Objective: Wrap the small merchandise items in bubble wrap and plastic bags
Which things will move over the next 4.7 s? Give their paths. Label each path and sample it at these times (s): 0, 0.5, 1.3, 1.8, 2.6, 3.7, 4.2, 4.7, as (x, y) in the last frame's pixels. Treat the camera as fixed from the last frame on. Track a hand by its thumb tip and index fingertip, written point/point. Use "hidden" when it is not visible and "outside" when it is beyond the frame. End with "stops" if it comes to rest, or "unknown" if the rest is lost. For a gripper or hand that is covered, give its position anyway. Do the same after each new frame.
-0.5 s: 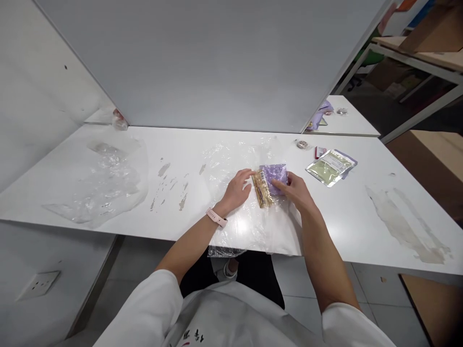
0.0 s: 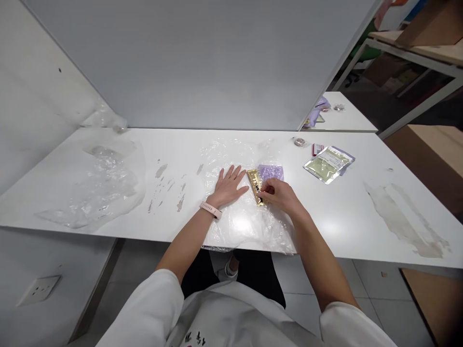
purple packet: (271, 174) (271, 174) (264, 173) (261, 176) (295, 182) (272, 169) (339, 167) (347, 145)
gold foil packet: (255, 187) (254, 185) (251, 186) (271, 167) (314, 170) (276, 177) (341, 176) (351, 150)
large clear plastic sheet: (247, 202) (250, 194) (247, 196) (247, 196) (244, 196) (168, 177) stops
green and silver foil packet: (328, 164) (328, 164) (328, 164) (328, 164) (328, 164) (328, 164) (330, 158) (341, 138)
left hand: (249, 187)/(248, 171) (244, 186)/(243, 169) (246, 188)/(242, 169) (246, 187)/(241, 168) (212, 168)/(217, 166) (270, 175)/(263, 166) (318, 173)/(300, 139) (330, 147)/(331, 135)
right hand: (257, 193)/(263, 194) (317, 178)/(316, 170) (252, 185)/(259, 180) (265, 174)/(275, 168) (298, 186)/(304, 176) (285, 172)/(287, 171) (328, 170)/(361, 163) (330, 148)/(355, 139)

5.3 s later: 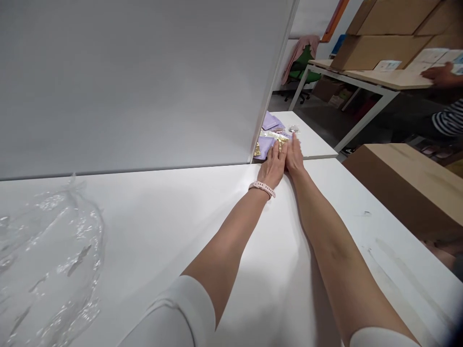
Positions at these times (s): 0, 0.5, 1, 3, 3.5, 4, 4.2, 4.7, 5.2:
purple packet: (269, 145) (286, 158) stops
gold foil packet: (281, 143) (283, 161) stops
large clear plastic sheet: (47, 260) (47, 260) (47, 260) (99, 284) (86, 317) outside outside hidden hidden
left hand: (279, 162)/(286, 143) (286, 207)/(280, 190) outside outside outside unknown
right hand: (288, 142)/(293, 134) (299, 200)/(298, 190) (226, 246)/(239, 221) (11, 334)/(40, 304) unknown

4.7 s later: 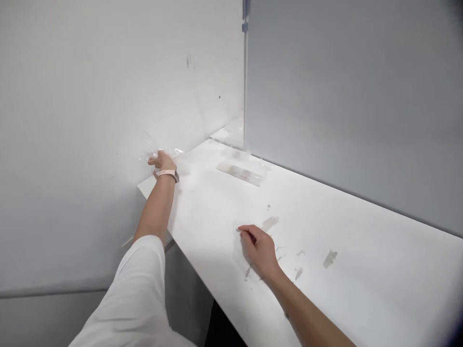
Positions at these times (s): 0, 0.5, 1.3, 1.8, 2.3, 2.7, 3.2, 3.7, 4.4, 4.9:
clear plastic wrap strip: (252, 174) (252, 174) (297, 242) outside outside (445, 324) (447, 320) outside outside outside
clear plastic wrap sheet: (231, 168) (231, 168) (266, 224) outside (395, 321) (395, 262) (397, 256) (367, 238) (355, 245) (355, 245)
right hand: (245, 231)/(237, 231) (249, 230)/(239, 228) (297, 319)/(282, 308) unknown

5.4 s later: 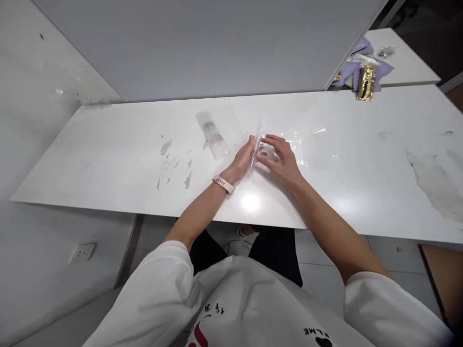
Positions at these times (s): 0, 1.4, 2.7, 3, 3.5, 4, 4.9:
clear plastic wrap strip: (282, 149) (302, 147) (304, 152) (305, 153) (302, 149) (291, 144) (280, 147)
round gold trinket: (262, 154) (253, 157) (248, 159) (248, 159) (241, 183) (241, 190) (366, 106)
left hand: (262, 137)/(266, 141) (237, 138)/(240, 131) (240, 149)/(242, 147) (243, 150)/(240, 144) (242, 146)/(241, 142) (237, 137)/(236, 138) (276, 173)/(280, 158)
right hand: (256, 157)/(258, 141) (256, 166)/(255, 144) (264, 161)/(258, 144) (261, 159)/(258, 146) (267, 152)/(260, 136) (237, 197)/(230, 188) (380, 89)/(370, 93)

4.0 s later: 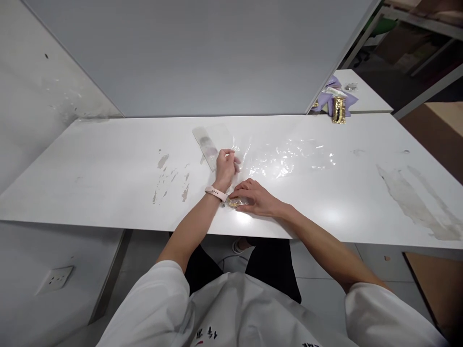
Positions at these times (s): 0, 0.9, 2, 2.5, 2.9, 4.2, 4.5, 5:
clear plastic wrap strip: (282, 159) (273, 162) (226, 184) (81, 213) hidden hidden hidden hidden
clear plastic wrap sheet: (211, 145) (211, 145) (211, 145) (211, 145) (211, 145) (217, 151) (269, 167) (281, 174)
round gold trinket: (238, 202) (342, 129) hidden hidden hidden hidden hidden hidden
round silver trinkets: (208, 147) (208, 147) (208, 147) (208, 147) (208, 147) hidden hidden (273, 168)
clear plastic bag with two round items: hidden hidden (97, 137) (97, 137) (97, 137) (164, 142) (221, 158) (243, 159)
left hand: (233, 152)/(233, 153) (270, 185)/(273, 172) (231, 188)/(235, 167) (81, 225)/(78, 217) unknown
right hand: (234, 209)/(227, 200) (351, 116)/(344, 119) (229, 191)/(223, 186) (163, 196)/(156, 200) (164, 196)/(157, 200) (214, 158)/(213, 147) (254, 172)/(256, 158) (282, 159)/(280, 153)

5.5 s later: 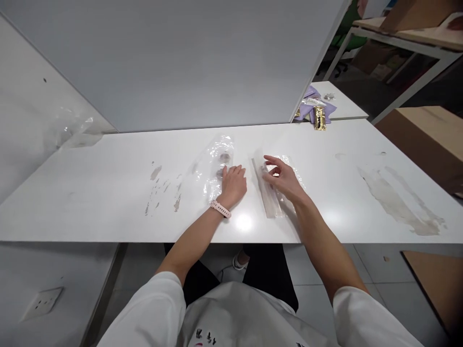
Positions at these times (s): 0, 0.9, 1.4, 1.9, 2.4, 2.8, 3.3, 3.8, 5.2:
clear plastic wrap sheet: (271, 186) (273, 187) (271, 188) (267, 187) (270, 191) (274, 191) (274, 191) (274, 191) (274, 206)
round silver trinkets: (265, 175) (247, 178) (246, 180) (251, 177) (255, 175) (252, 177) (256, 176) (310, 143) hidden
clear plastic bag with two round items: (217, 167) (198, 168) stops
left hand: (243, 178)/(247, 172) (232, 167)/(235, 163) (236, 166)/(239, 169) (218, 174)/(221, 153) (234, 180)/(245, 173) (234, 180)/(246, 176) (236, 179)/(246, 177) (252, 184)/(252, 172) (274, 242)/(271, 216)
right hand: (262, 176)/(262, 158) (246, 190)/(247, 165) (248, 185)/(244, 178) (250, 194)/(246, 166) (259, 177)/(260, 163) (245, 184)/(246, 174) (249, 184)/(250, 174) (309, 130)/(316, 132) (316, 200)/(327, 171)

